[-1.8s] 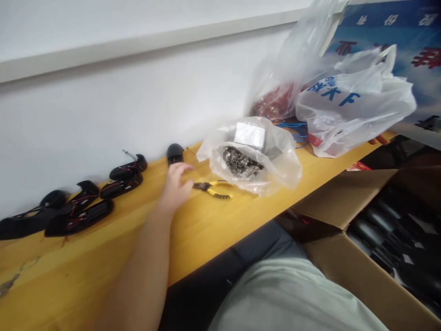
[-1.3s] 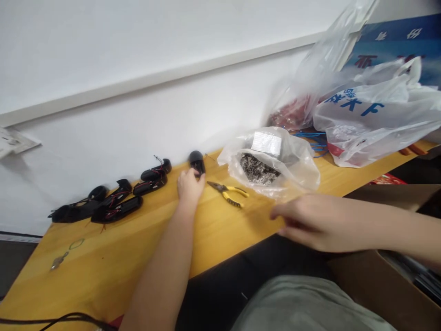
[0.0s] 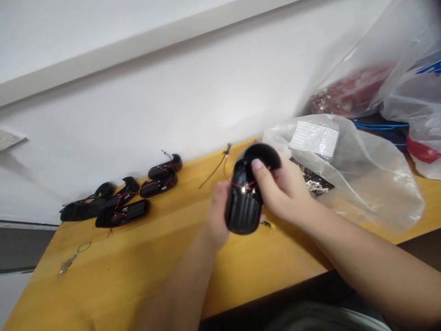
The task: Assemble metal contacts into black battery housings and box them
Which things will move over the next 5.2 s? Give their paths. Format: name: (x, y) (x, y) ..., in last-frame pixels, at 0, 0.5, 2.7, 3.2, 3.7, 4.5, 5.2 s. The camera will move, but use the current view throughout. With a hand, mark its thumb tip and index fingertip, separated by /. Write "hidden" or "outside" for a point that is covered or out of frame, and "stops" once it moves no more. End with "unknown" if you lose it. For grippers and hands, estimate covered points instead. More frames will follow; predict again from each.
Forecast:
black battery housing with wires: (249, 188) (199, 172) (206, 187) (206, 190) (206, 195) (205, 199) (205, 195)
yellow-handled needle-nose pliers: (266, 223) (266, 223) (244, 201) (246, 199) (247, 203) (250, 203) (245, 203)
left hand: (220, 178)/(250, 202) (186, 172)/(218, 170) (195, 172)/(212, 189) (200, 177)/(214, 193) (199, 179)/(213, 200) stops
right hand: (254, 158)/(249, 162) (238, 193)/(241, 186) (249, 218)/(248, 218) (249, 214)/(244, 208) (257, 216)/(245, 210) (262, 215)/(247, 208) (257, 215)/(244, 212)

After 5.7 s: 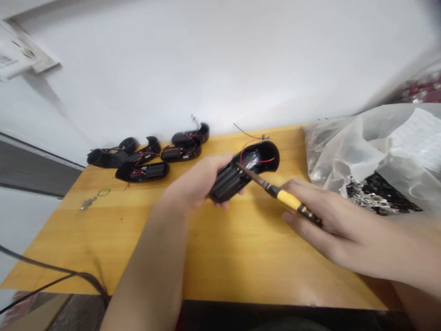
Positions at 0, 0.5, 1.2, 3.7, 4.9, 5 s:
black battery housing with wires: (243, 170) (243, 169) (245, 169) (249, 170) (252, 168) (250, 166)
yellow-handled needle-nose pliers: (278, 193) (277, 187) (281, 188) (282, 202) (279, 195) (279, 196)
left hand: (235, 154)/(244, 179) (231, 152)/(245, 176) (233, 154)/(248, 174) (234, 154)/(247, 180) (240, 156)/(253, 174) (238, 150)/(257, 173)
right hand: (288, 215)/(285, 216) (279, 203)/(282, 209) (280, 204)/(285, 214) (281, 222)/(290, 230) (287, 212)/(290, 219) (288, 213)/(289, 220)

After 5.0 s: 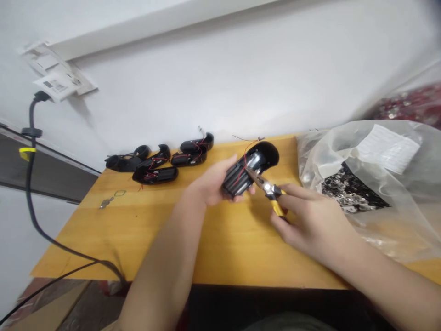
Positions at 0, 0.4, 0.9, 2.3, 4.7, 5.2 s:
black battery housing with wires: (249, 169) (247, 169) hidden (229, 150) (268, 192) hidden

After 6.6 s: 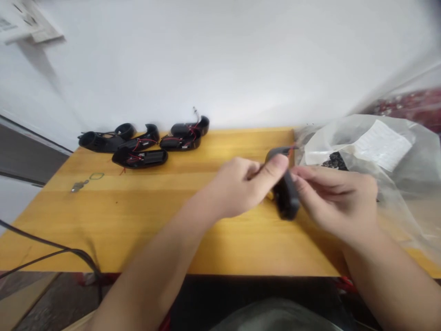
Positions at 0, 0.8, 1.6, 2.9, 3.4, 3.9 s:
black battery housing with wires: (283, 184) (302, 199) (301, 186) (303, 196) (305, 180) (282, 169)
left hand: (291, 165)/(278, 188) (295, 220)/(307, 178) (294, 217)/(311, 169) (313, 234)/(330, 178) unknown
right hand: (292, 180)/(289, 192) (304, 192)/(313, 212) (309, 187)/(325, 209) (311, 202)/(307, 211) (291, 194)/(291, 201) (315, 162)/(289, 186)

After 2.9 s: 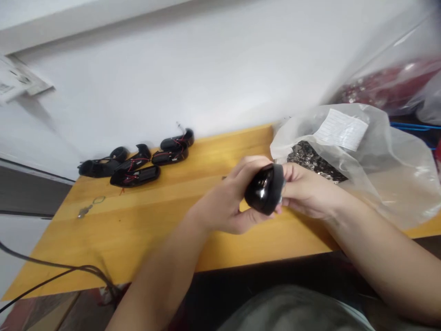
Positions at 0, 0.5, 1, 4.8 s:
black battery housing with wires: (265, 188) (269, 174) (252, 168) hidden
black battery housing with wires: (170, 156) (170, 156) (170, 156) (193, 150)
right hand: (267, 192)/(272, 200) (258, 188)/(264, 194) (269, 159)/(262, 181) unknown

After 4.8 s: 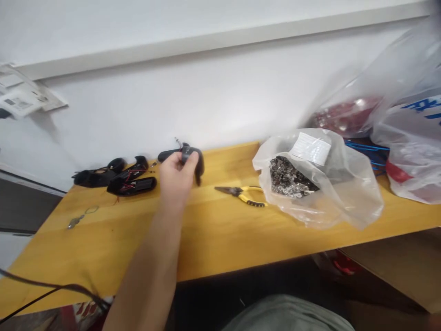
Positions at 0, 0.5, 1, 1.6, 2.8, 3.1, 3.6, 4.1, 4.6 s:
black battery housing with wires: (193, 163) (204, 158) (201, 159) (226, 175) (209, 179) (210, 182) (219, 188) (218, 184) (202, 178)
left hand: (200, 153)/(196, 157) (170, 147)/(185, 145) (169, 154)/(181, 148) (224, 193)/(234, 165) (228, 184)/(222, 171) (227, 186)/(226, 177) (226, 191)/(233, 179) (226, 191)/(231, 179) (216, 187)/(209, 166)

